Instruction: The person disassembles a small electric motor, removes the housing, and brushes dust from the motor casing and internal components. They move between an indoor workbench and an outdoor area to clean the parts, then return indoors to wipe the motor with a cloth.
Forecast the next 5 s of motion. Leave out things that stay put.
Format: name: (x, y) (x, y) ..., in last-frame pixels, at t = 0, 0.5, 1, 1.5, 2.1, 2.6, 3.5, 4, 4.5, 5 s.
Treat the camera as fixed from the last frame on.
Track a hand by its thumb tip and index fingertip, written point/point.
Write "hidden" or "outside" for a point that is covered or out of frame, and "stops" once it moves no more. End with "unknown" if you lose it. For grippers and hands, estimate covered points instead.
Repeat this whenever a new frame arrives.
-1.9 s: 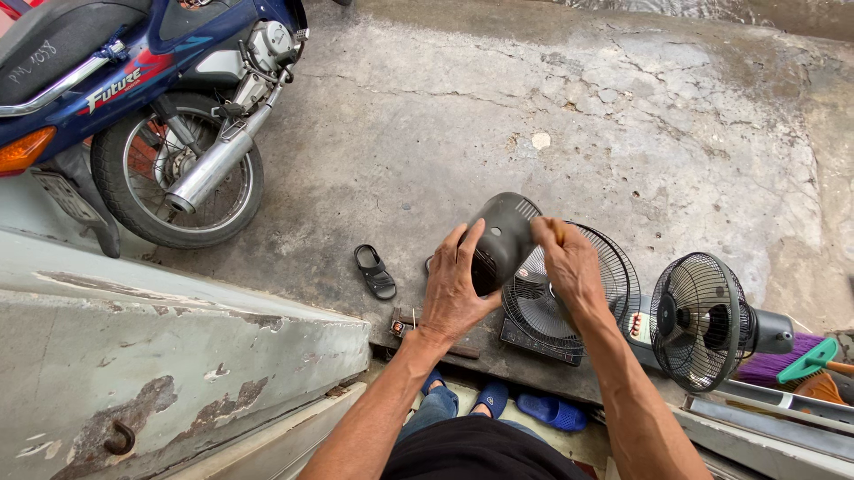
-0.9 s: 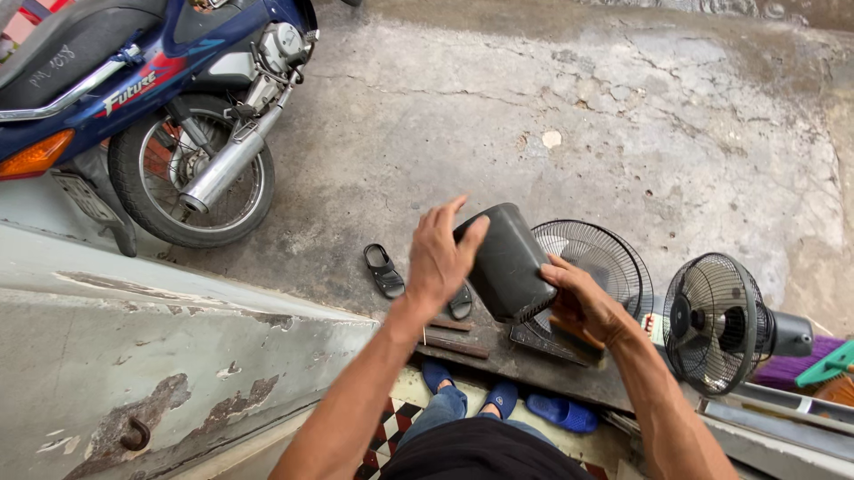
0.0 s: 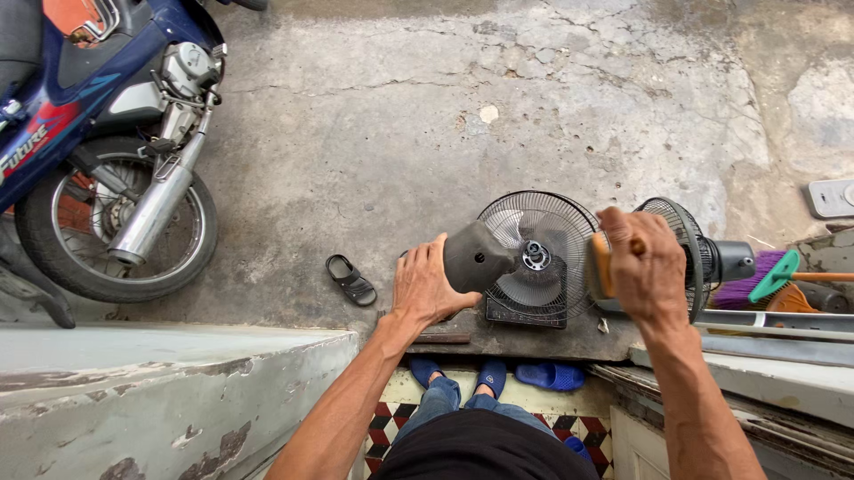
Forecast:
dark grey plastic motor cover: (474, 257) (458, 271) (439, 268) (394, 243) (384, 249) (392, 263) (393, 264) (399, 275) (526, 344) outside
orange-handled paintbrush: (607, 261) (557, 215) (488, 216) (468, 195) (498, 200) (496, 192) (464, 241) (510, 224) (616, 415) outside
left hand: (476, 299)/(441, 235) (461, 313)/(428, 247) (447, 314)/(409, 250) (412, 277)/(364, 236) (340, 252)/(387, 243) (350, 254)/(401, 246) (396, 269)/(389, 270) (405, 290)/(385, 281) (525, 343)/(502, 327) outside
right hand: (613, 218)/(601, 227) (580, 198)/(575, 206) (504, 235)/(497, 222) (483, 213)/(476, 201) (519, 208)/(520, 194) (522, 163)/(518, 164) (482, 228)/(482, 227) (509, 229)/(502, 220) (622, 431)/(627, 424) outside

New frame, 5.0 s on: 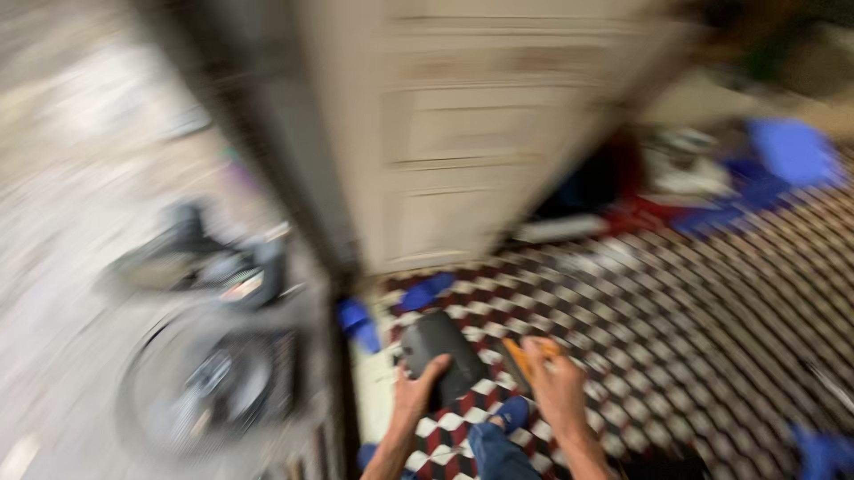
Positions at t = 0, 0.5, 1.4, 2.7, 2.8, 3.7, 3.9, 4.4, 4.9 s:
dark grey plastic motor cover: (442, 357) (648, 344) (792, 250) (768, 154) (763, 159) (768, 152) (768, 146) (781, 133) (781, 141)
orange-handled paintbrush: (522, 357) (778, 393) outside (806, 152) (803, 152) (786, 167) (776, 172) (791, 174) outside
left hand: (442, 362)/(424, 358) (688, 354)/(620, 316) (840, 223)/(783, 235) (810, 141)/(760, 138) (803, 146)/(755, 142) (809, 137)/(761, 138) (809, 132)/(762, 130) (811, 135)/(787, 109) (823, 148)/(820, 126)
right hand: (531, 345)/(532, 346) (809, 380)/(786, 388) outside (802, 153)/(804, 149) (799, 153)/(800, 150) (781, 166)/(780, 163) (773, 171)/(775, 169) (785, 173)/(786, 173) (838, 168)/(837, 170)

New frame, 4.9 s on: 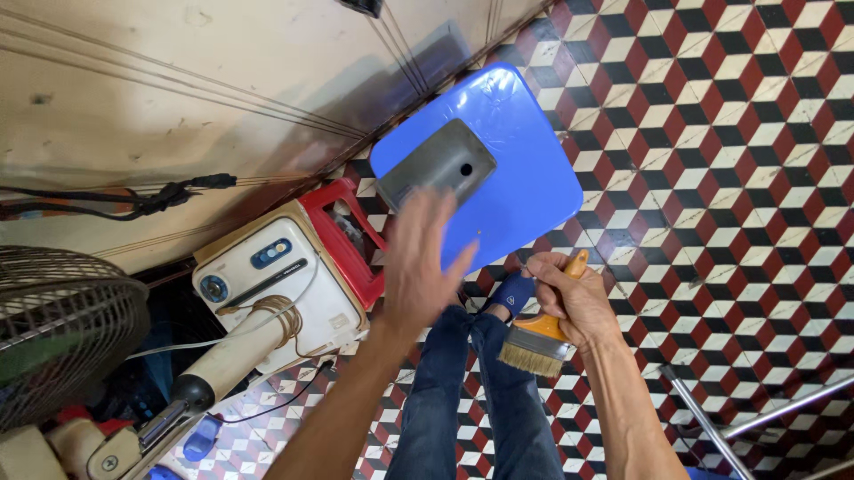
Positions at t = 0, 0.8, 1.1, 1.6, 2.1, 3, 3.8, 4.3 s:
orange-handled paintbrush: (548, 324) (567, 285) (541, 280) (550, 347) outside outside outside outside
left hand: (472, 249)/(444, 199) (482, 270)/(500, 265) (471, 257)/(489, 252) (481, 284)/(509, 276) outside outside outside outside
right hand: (536, 262)/(533, 267) (514, 283)/(489, 244) (495, 266)/(460, 241) (532, 336)/(520, 312) outside outside outside outside

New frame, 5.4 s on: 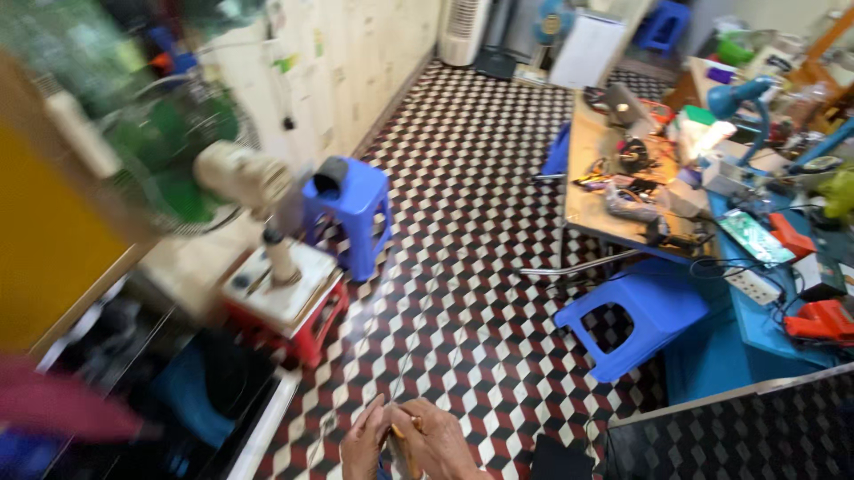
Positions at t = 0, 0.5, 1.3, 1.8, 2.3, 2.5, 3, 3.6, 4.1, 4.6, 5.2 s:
orange-handled paintbrush: (402, 447) (463, 254) (561, 133) (604, 123) (624, 134) (615, 138) (606, 132) (616, 118) (568, 127) (503, 173) (353, 371)
dark grey fan base with exposed motor: (623, 117) (623, 117) (623, 117) (623, 117) (623, 117) (631, 125) (639, 113) (659, 80) (648, 97) (634, 162) (641, 460)
left hand: (375, 409)/(381, 398) (442, 247)/(451, 255) (509, 147)/(507, 150) (589, 105)/(586, 119) (630, 134)/(619, 136) (632, 140)/(625, 153) (636, 127)/(627, 141) (648, 91)/(646, 106) (629, 104)/(627, 123) (603, 178)/(599, 188) (564, 454)/outside
right hand: (398, 411)/(401, 413) (474, 237)/(462, 250) (565, 129)/(564, 134) (611, 121)/(610, 129) (631, 131)/(629, 140) (623, 136)/(618, 144) (613, 128)/(606, 135) (620, 114)/(616, 122) (571, 127)/(565, 135) (489, 161)/(485, 170) (337, 359)/(332, 362)

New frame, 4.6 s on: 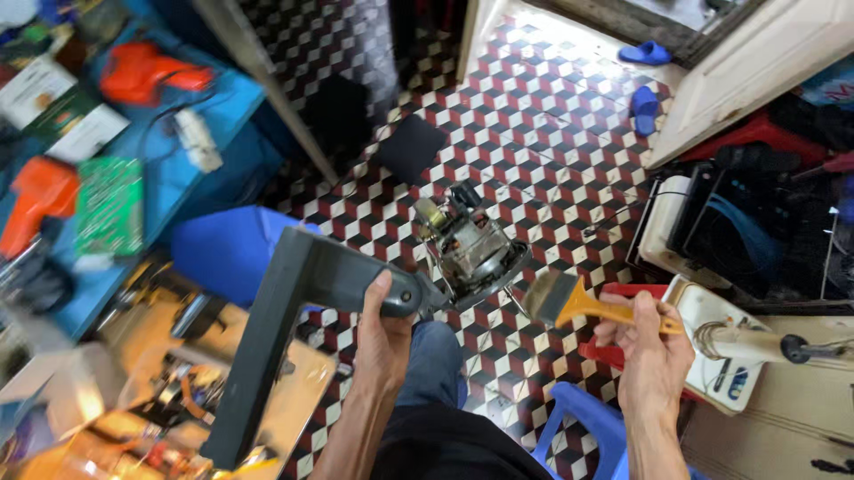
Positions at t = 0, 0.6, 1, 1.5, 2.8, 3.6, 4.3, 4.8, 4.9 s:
orange-handled paintbrush: (587, 305) (728, 117) outside outside outside outside outside outside outside
dark grey fan base with exposed motor: (327, 280) outside outside outside outside outside outside outside outside
left hand: (383, 282)/(389, 274) outside outside outside outside outside outside outside outside
right hand: (646, 301)/(636, 300) (761, 115)/(755, 123) outside outside outside outside outside outside outside

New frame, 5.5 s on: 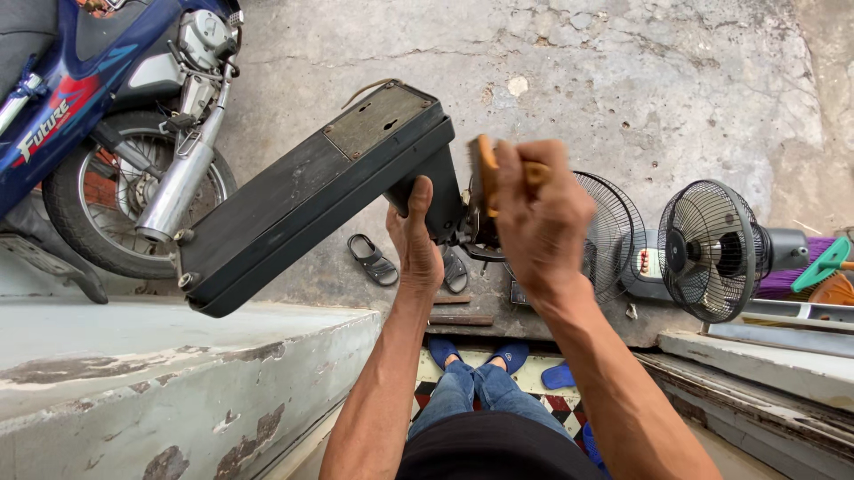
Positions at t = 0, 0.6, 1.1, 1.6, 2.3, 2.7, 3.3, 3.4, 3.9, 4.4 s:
orange-handled paintbrush: (499, 175) (559, 171) (520, 279) (494, 266) (548, 251) (525, 282) (494, 289) (485, 242) (503, 260) (518, 209)
dark grey fan base with exposed motor: (358, 180) (395, 186) (422, 211) (444, 268) (446, 277) (442, 275) (447, 291) (447, 294) (460, 294) (474, 295)
left hand: (426, 187)/(418, 173) (471, 206)/(463, 186) (475, 237)/(465, 212) (394, 242)/(430, 244) (429, 246)/(444, 254) (428, 244)/(433, 247) (437, 260)/(436, 254) (439, 265)/(441, 260) (451, 259)/(450, 259) (472, 262)/(465, 259)
right hand: (500, 149)/(509, 157) (563, 143)/(557, 159) (509, 157)/(507, 170) (448, 229)/(471, 190) (558, 191)/(539, 222) (533, 242)/(530, 268) (486, 278)/(488, 286) (481, 231)/(487, 245) (503, 240)/(504, 251) (512, 179)/(517, 194)

